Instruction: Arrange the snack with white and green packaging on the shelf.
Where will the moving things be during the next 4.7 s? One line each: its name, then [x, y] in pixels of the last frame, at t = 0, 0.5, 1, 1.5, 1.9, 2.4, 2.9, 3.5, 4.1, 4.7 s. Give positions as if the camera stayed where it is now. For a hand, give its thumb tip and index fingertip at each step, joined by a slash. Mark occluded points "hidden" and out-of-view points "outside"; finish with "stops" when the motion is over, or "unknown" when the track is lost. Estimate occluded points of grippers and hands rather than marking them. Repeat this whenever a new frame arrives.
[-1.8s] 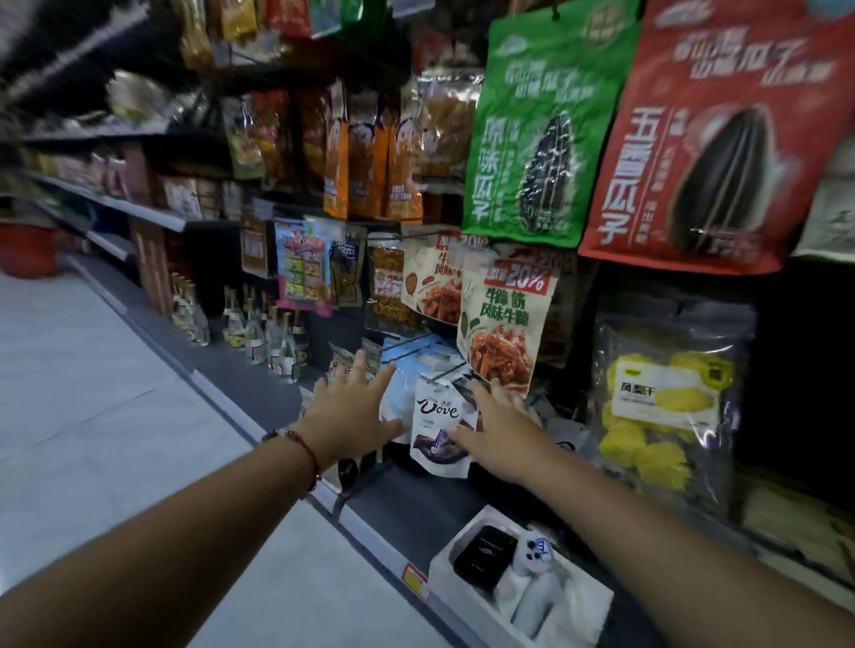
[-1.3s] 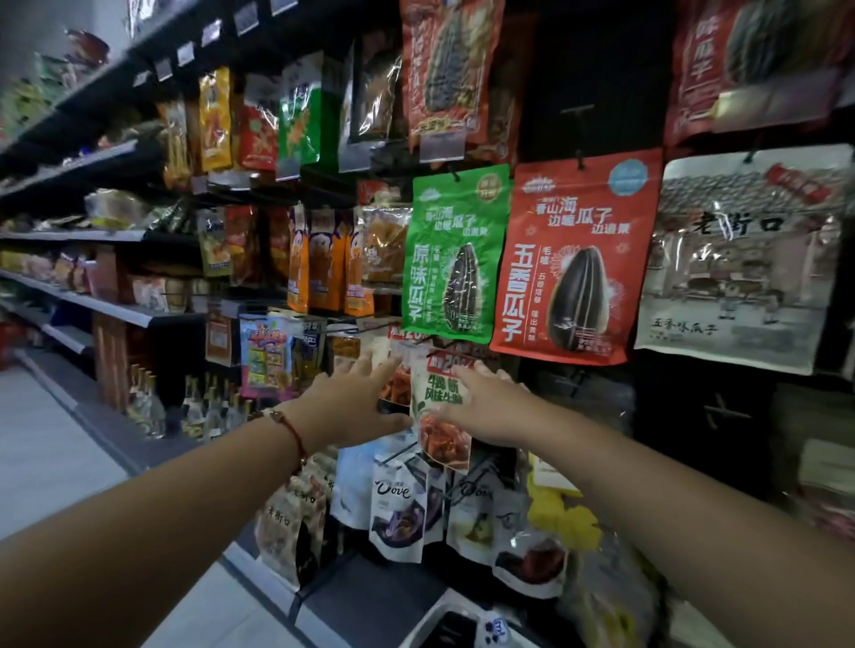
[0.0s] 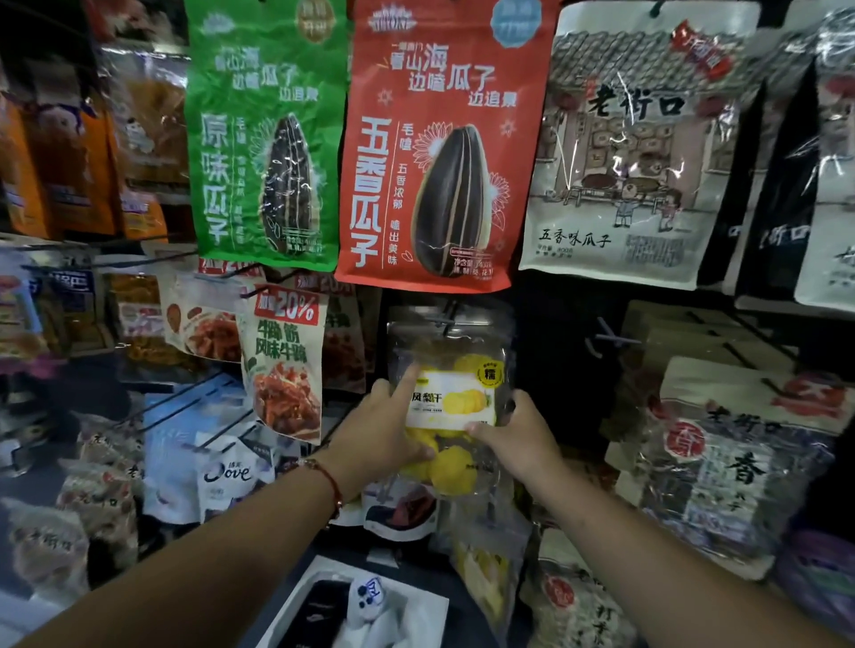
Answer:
clear bag of dried pineapple: [450, 398] [449, 383] [458, 365] [457, 378] stops
white and green beef tendon snack pouch: [283, 361] [283, 361] [283, 361] [283, 361] [283, 361] [283, 361] [303, 352] [337, 331] [339, 327] [320, 329]
left hand: [438, 451]/[415, 357] [428, 420]/[418, 343] [436, 404]/[427, 339] [431, 438]/[437, 373] [417, 472]/[430, 384] [284, 445]/[290, 363] [293, 390]/[278, 313] [327, 357]/[321, 292] [322, 366]/[319, 300] [220, 428]/[223, 360]
right hand: [466, 423]/[492, 397] [460, 406]/[489, 386] [471, 394]/[482, 392] [472, 419]/[524, 365] [452, 448]/[477, 370] [341, 439]/[355, 362] [310, 359]/[351, 331] [366, 331]/[392, 310] [341, 364]/[352, 312] [279, 402]/[299, 344]

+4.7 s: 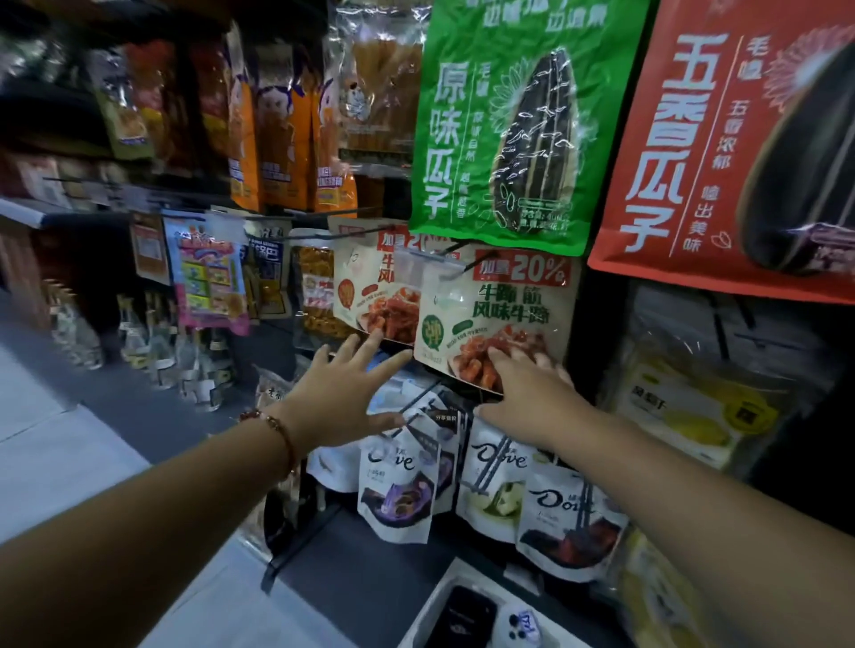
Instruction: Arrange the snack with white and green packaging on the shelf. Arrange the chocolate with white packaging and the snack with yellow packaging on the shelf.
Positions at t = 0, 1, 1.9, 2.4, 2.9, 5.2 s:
white and green beef tendon snack pouch: [497, 321] [478, 312] stops
white and red Dove chocolate pouch: [570, 518] [570, 518] [580, 519] [585, 499] [579, 506] [579, 506]
clear bag of yellow dried fruit: [661, 599] [661, 599] [661, 599] [661, 599] [661, 599] [698, 584]
left hand: [406, 419]/[410, 345] outside/[601, 564] [571, 543]/[581, 485] [572, 526]/[585, 470] [556, 560]/[570, 501] [657, 615]/[677, 544]
right hand: [471, 402]/[491, 338] outside/[631, 610] [577, 563]/[594, 506] [571, 535]/[604, 486] [577, 583]/[590, 517] unknown

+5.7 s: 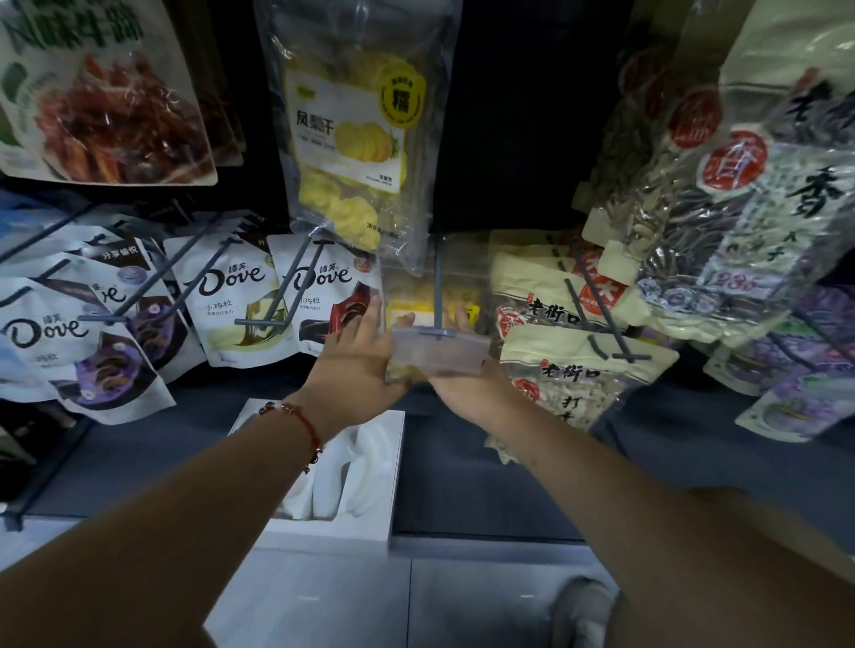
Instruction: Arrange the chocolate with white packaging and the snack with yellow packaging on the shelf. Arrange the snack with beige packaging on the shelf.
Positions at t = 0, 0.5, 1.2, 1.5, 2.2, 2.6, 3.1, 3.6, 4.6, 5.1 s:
clear bag of yellow dried fruit: [434, 314] [473, 336] stops
beige bag of pale sunflower seeds: [568, 387] [568, 387] [568, 387] [568, 398] [623, 496] [706, 486] [732, 476] [650, 497] [678, 403] outside
beige bag of dark sunflower seeds: [755, 187] [755, 187] [755, 187] [755, 187] [755, 187] [755, 187] [755, 187] [741, 186] [846, 287] outside
left hand: [414, 372]/[406, 314] [490, 468]/[465, 382] [542, 444]/[569, 367] [545, 422]/[556, 345] [611, 448]/[579, 399] [741, 376]/[699, 388] [805, 325]/[766, 360] [672, 403]/[657, 436] [735, 257]/[705, 273] outside
right hand: [425, 359]/[433, 334] [505, 476]/[503, 400] [617, 429]/[669, 377] [619, 382]/[615, 370] [692, 437]/[670, 421] [791, 399]/[774, 388] [823, 360]/[781, 358] outside outside outside

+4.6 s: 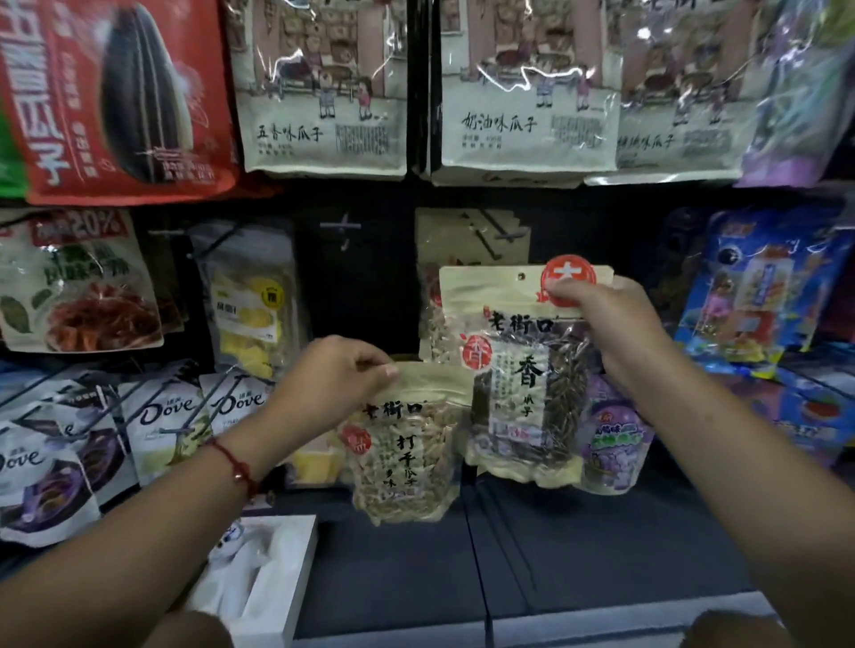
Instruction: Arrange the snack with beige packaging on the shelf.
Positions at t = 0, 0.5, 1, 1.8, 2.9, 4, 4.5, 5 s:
beige bag of pale sunflower seeds: [405, 444] [503, 365] [513, 348] [507, 295] [477, 313] stops
beige bag of dark sunflower seeds: [524, 374] [647, 427] [640, 446] [510, 411] [499, 374] [424, 525] [418, 497] [418, 478]
left hand: [399, 365]/[397, 374] [502, 258]/[498, 264] [517, 250]/[510, 252] [485, 261]/[471, 243] [460, 306]/[414, 283] [404, 484]/[404, 479] [401, 442]/[400, 442] [401, 434]/[387, 436]
right hand: [538, 283]/[552, 282] [695, 338]/[698, 335] [701, 342]/[692, 337] [530, 323]/[530, 322] [518, 298]/[524, 291] [436, 462]/[439, 471] [433, 436]/[442, 437] [437, 432]/[443, 436]

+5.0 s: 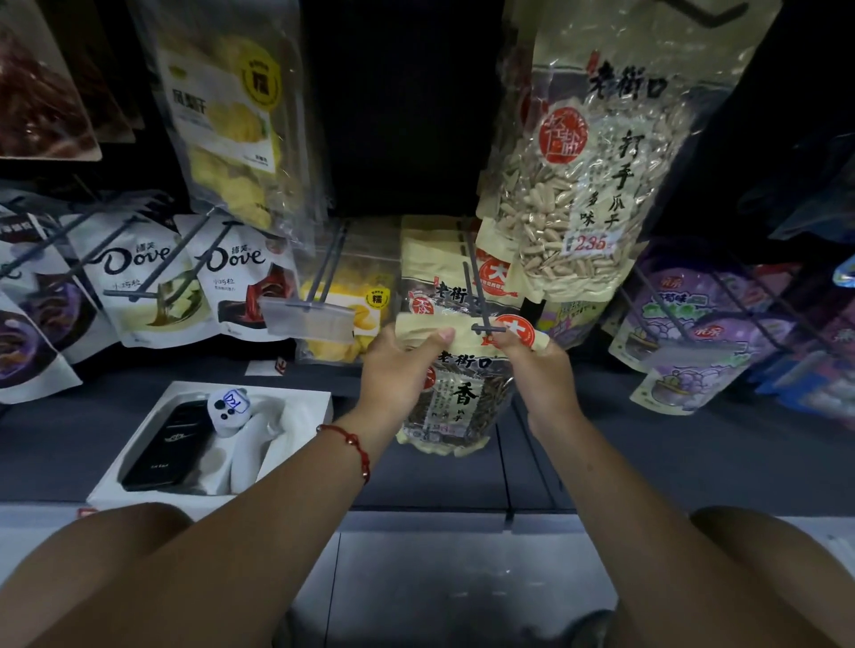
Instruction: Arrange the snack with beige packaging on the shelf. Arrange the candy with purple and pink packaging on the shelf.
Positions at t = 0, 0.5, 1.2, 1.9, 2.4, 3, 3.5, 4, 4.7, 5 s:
beige bag of dark sunflower seeds: [461, 381] [464, 352] [455, 345] [450, 351] stops
pale yellow candy pouch: [570, 323] [570, 323] [570, 323] [570, 323] [570, 323] [587, 294] [589, 296] [573, 297] stops
purple grape candy pouch: [701, 363] [701, 363] [701, 363] [701, 363] [701, 363] [701, 363] [701, 363] [701, 363] [698, 328] [684, 318]
left hand: [448, 326]/[427, 326] [463, 345]/[403, 308] [446, 339]/[412, 307] [580, 472]/[572, 386] [598, 425]/[594, 358] [584, 357]/[582, 312] [572, 368]/[577, 318] [673, 428]/[699, 357] [684, 375]/[713, 323] [668, 360]/[692, 317]
right hand: [494, 328]/[500, 334] [466, 349]/[505, 339] [472, 341]/[495, 332] [663, 465]/[692, 399] [627, 411]/[644, 358] [584, 377]/[594, 330] [601, 360]/[602, 315] [732, 431]/[743, 368] [712, 370]/[728, 319] [694, 362]/[721, 308]

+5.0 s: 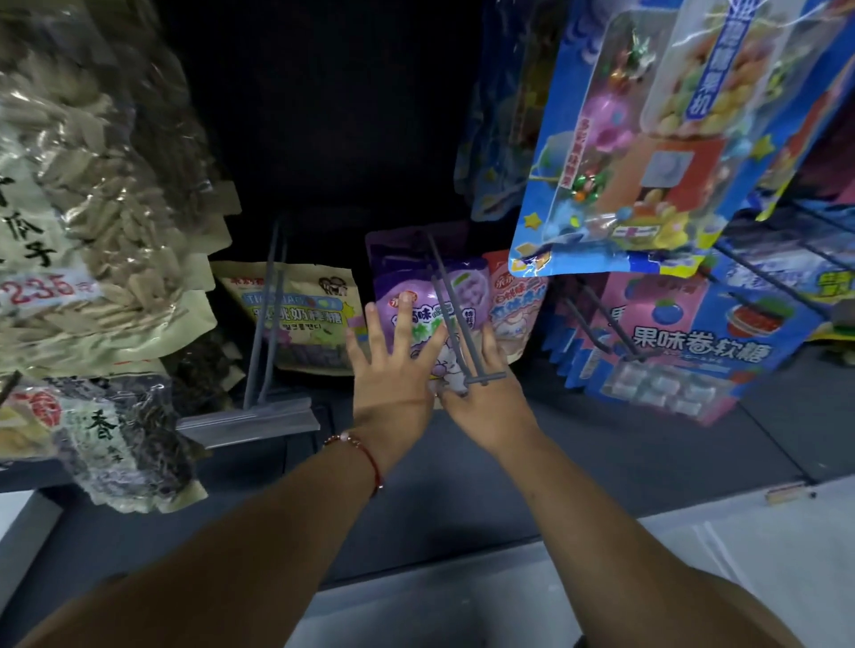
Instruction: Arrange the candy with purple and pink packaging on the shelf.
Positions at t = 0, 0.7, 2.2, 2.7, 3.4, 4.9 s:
pink and blue fruit candy pack: [695, 347] [695, 347] [662, 307] [656, 307] [668, 323] [668, 323]
blue toy candy machine bag: [661, 120] [661, 120] [661, 120] [661, 120] [661, 120] [615, 56]
left hand: [425, 380]/[435, 325] [517, 483]/[494, 380] [628, 384]/[658, 315] [615, 361]/[641, 300] [657, 536]/[613, 405] [577, 149]/[629, 2]
right hand: [433, 384]/[459, 311] [562, 450]/[599, 375] [671, 340]/[706, 285] [654, 349]/[686, 297] [707, 461]/[738, 372] [628, 146]/[664, 22]

